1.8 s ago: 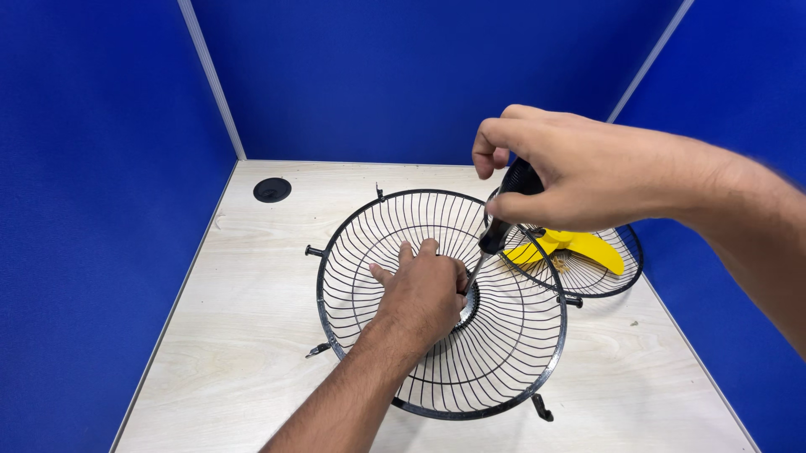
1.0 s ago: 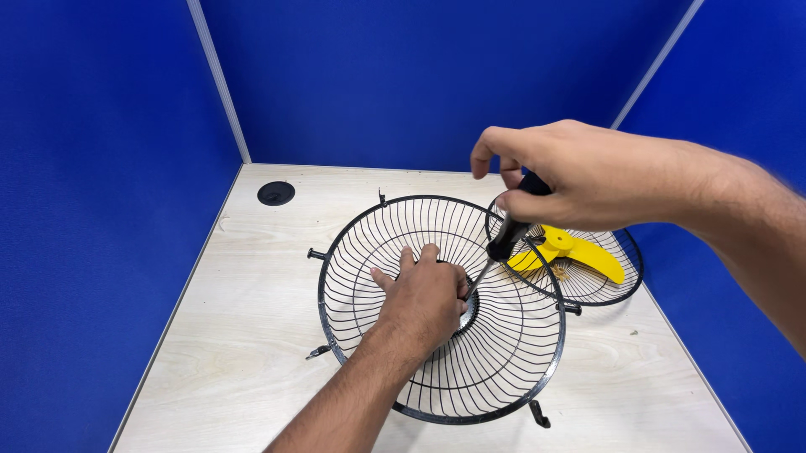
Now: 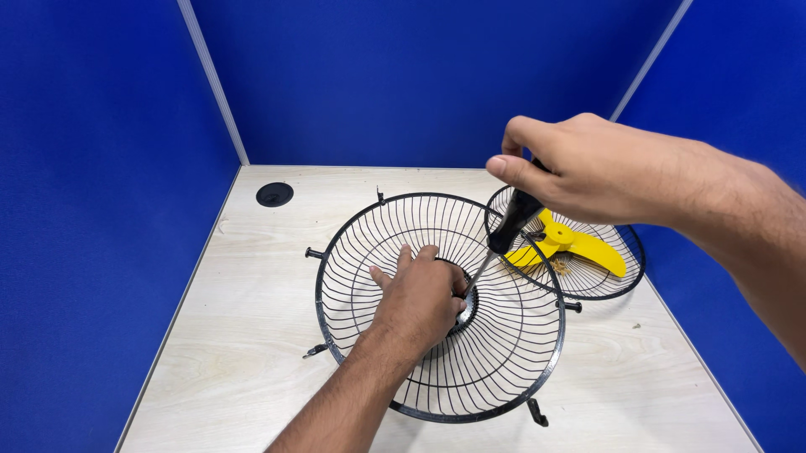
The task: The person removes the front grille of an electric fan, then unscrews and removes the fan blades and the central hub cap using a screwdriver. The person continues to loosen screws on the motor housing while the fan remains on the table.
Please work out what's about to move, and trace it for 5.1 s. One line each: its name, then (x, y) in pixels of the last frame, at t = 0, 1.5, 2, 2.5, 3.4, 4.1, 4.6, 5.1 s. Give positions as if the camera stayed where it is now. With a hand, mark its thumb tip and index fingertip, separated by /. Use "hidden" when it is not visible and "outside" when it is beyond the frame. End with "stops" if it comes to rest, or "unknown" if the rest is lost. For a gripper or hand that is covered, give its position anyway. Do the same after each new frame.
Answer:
black-handled screwdriver: (505, 233) (504, 238) (542, 204) (590, 210) (624, 308) (661, 381) (674, 386) (626, 384)
small metal screw: hidden hidden hidden hidden (503, 254) (519, 300) (531, 334) (531, 334)
left hand: (466, 309)/(465, 297) (461, 321)/(454, 274) (468, 316)/(467, 300) (474, 298)/(468, 294) (498, 251)/(509, 267) (439, 288)/(429, 271) (460, 344)/(411, 270) (451, 350)/(423, 266)
right hand: (516, 172)/(533, 167) (515, 197)/(516, 187) (575, 174)/(574, 152) (640, 116)/(637, 121) (503, 261)/(528, 271) (591, 333)/(603, 339) (618, 332)/(617, 333) (562, 334)/(561, 336)

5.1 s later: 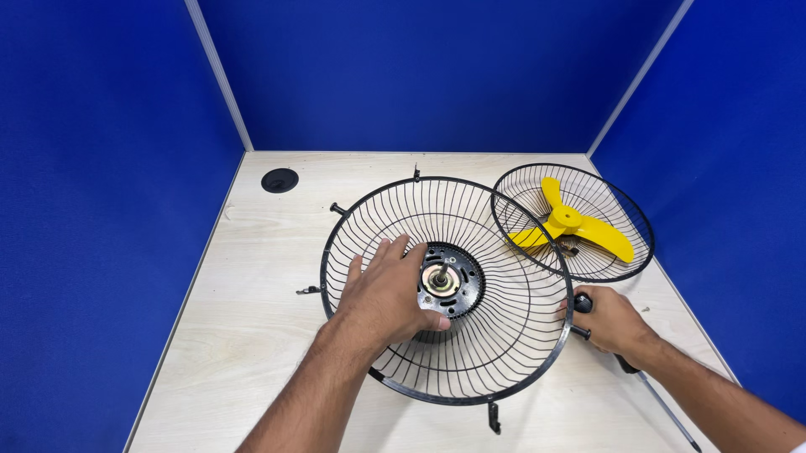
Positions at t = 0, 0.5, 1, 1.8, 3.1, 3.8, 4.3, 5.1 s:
black-handled screwdriver: (627, 362) (619, 360) (643, 170) (491, 205) (486, 202) (474, 208) (475, 202) (470, 213)
left hand: (452, 333)/(422, 251) (438, 328)/(423, 249) (450, 325)/(425, 249) (442, 326)/(439, 257) unknown
right hand: (563, 314)/(563, 317) (557, 313)/(558, 311) (671, 72)/(683, 63) (496, 142)/(511, 126) (482, 143)/(498, 123) (478, 176)/(487, 124) (513, 149)/(499, 107) (549, 118)/(487, 141)

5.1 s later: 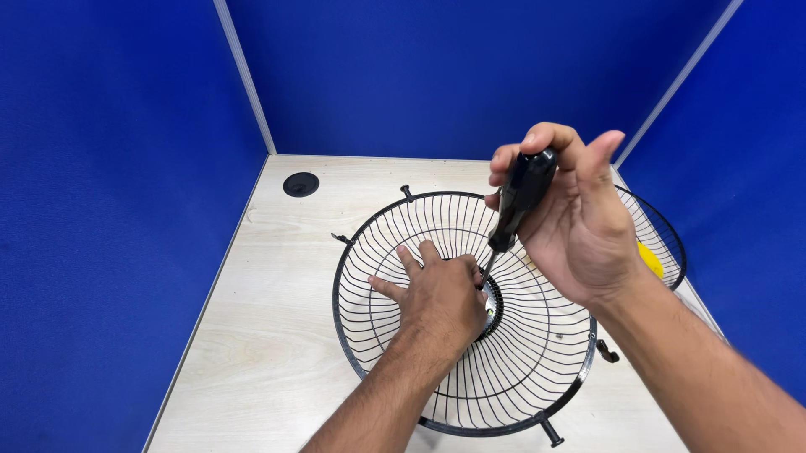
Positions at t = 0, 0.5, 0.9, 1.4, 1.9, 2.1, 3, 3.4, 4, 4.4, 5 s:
black-handled screwdriver: (506, 229) (517, 219) (519, 221) (515, 222) (514, 229) (508, 232) (503, 231) (505, 235) (525, 227) (529, 218) (510, 225)
right hand: (596, 137)/(529, 157) (590, 137)/(555, 142) (583, 144)/(545, 139) (564, 156)/(541, 147) (562, 159)/(541, 159) (566, 157)/(524, 157) (543, 169)/(511, 156) (540, 182)/(507, 169) (551, 169)/(526, 156) (581, 140)/(541, 137) (555, 153)/(510, 152)

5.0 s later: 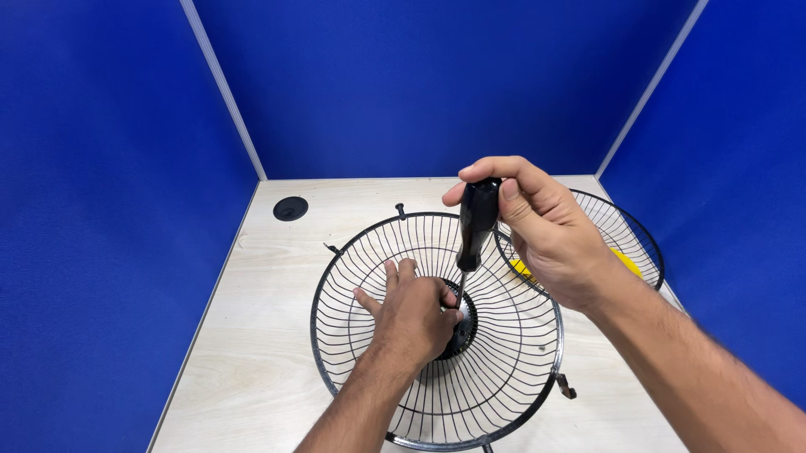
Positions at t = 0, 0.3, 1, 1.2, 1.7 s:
right hand: (504, 181)/(466, 182) (483, 190)/(462, 181) stops

